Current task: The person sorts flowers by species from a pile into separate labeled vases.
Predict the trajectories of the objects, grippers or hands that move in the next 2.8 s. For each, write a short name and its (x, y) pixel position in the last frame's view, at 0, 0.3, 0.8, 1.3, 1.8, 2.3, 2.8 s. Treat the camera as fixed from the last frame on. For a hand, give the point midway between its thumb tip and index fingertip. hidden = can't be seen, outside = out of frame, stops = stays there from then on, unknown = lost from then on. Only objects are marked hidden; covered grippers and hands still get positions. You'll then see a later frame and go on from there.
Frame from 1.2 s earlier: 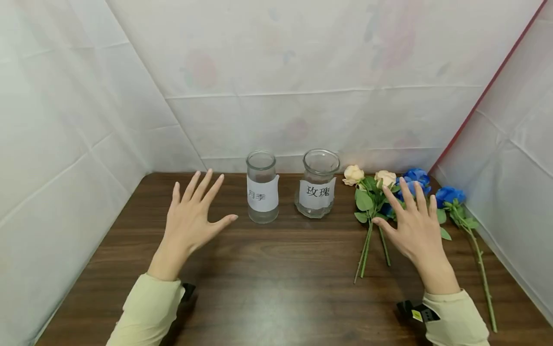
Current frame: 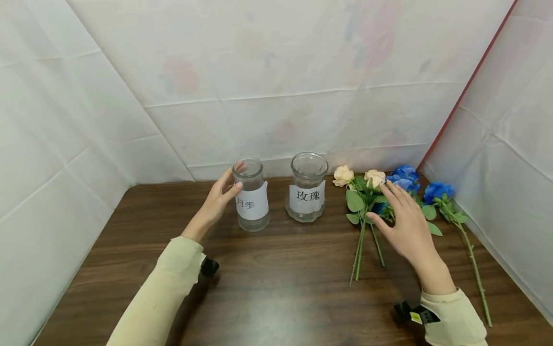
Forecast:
small peach rose with dark leaves: (365, 216) (365, 216) (365, 216) (363, 217) (367, 216) (375, 194) (364, 149)
right hand: (368, 198) (369, 203) (365, 218) (354, 232) (358, 230) (360, 209) (334, 171)

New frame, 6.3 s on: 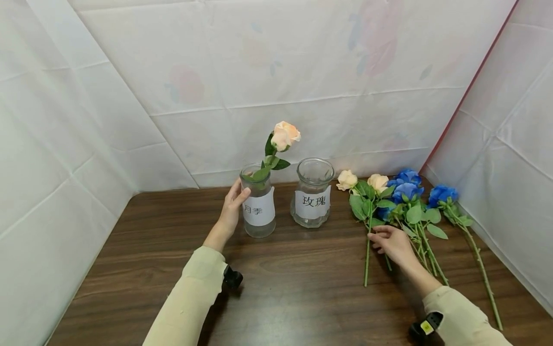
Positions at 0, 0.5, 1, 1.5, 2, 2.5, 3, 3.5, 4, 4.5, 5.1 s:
large peach rose: (370, 220) (370, 219) (374, 207) (373, 183) (366, 157) (343, 128) (312, 142) (292, 144) (279, 160) stops
right hand: (364, 232) (362, 232) (364, 220) (358, 199) (333, 175) (303, 147) (274, 162) (262, 167) (275, 185) (329, 205) (366, 222)

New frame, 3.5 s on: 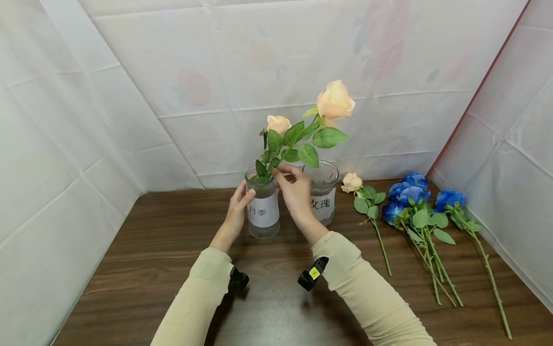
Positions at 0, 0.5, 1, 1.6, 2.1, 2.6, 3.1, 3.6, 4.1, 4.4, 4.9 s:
large peach rose: (297, 146) (284, 162) stops
peach rose with pale leaves: (372, 215) (372, 215) (372, 215) (372, 215) (371, 216) (370, 214) (370, 200) (373, 183) (347, 161) (347, 156) (325, 147)
right hand: (266, 168) (279, 186) (334, 208) (371, 225) (372, 233) (369, 227) (363, 220) (351, 198) (313, 174) (300, 167) (287, 160)

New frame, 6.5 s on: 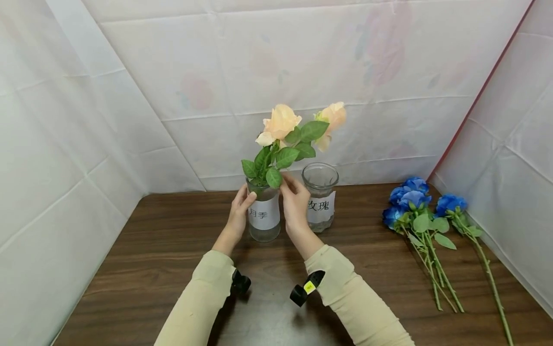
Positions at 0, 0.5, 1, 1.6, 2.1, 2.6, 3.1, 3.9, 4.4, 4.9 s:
wide glass vase labeled 玫瑰: (320, 199) (320, 199) (320, 199) (320, 199) (323, 199) (324, 198) (335, 203) stops
long-stemmed blue rose: (478, 245) (478, 245) (478, 245) (478, 245) (478, 245) (478, 245) (481, 247) hidden hidden (452, 206)
left hand: (245, 186) (242, 185) (244, 198) (291, 209) (296, 189) (304, 187) (318, 193) stops
right hand: (271, 175) (287, 194) (327, 206) (368, 220) (408, 234) (444, 239) (471, 242) unknown

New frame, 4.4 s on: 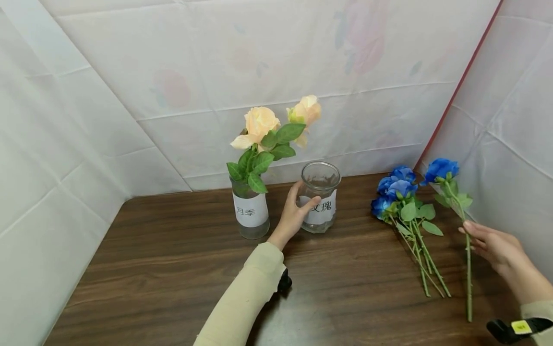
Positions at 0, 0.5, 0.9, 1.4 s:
long-stemmed blue rose: hidden (434, 195) (424, 159) hidden

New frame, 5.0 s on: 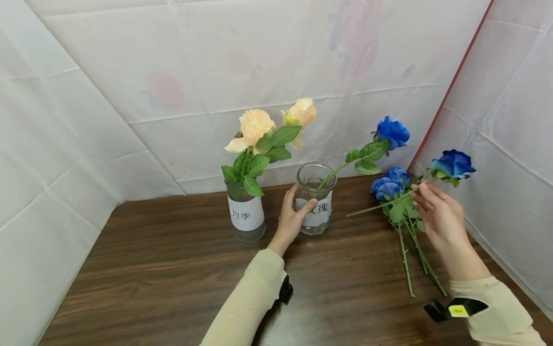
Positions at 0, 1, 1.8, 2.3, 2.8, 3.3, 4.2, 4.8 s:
dark blue rose with thin stem: (410, 193) (347, 170) (338, 168) stops
right hand: (416, 183) (344, 167) (340, 173) (379, 193) (403, 207) (397, 208) (379, 216) (382, 203)

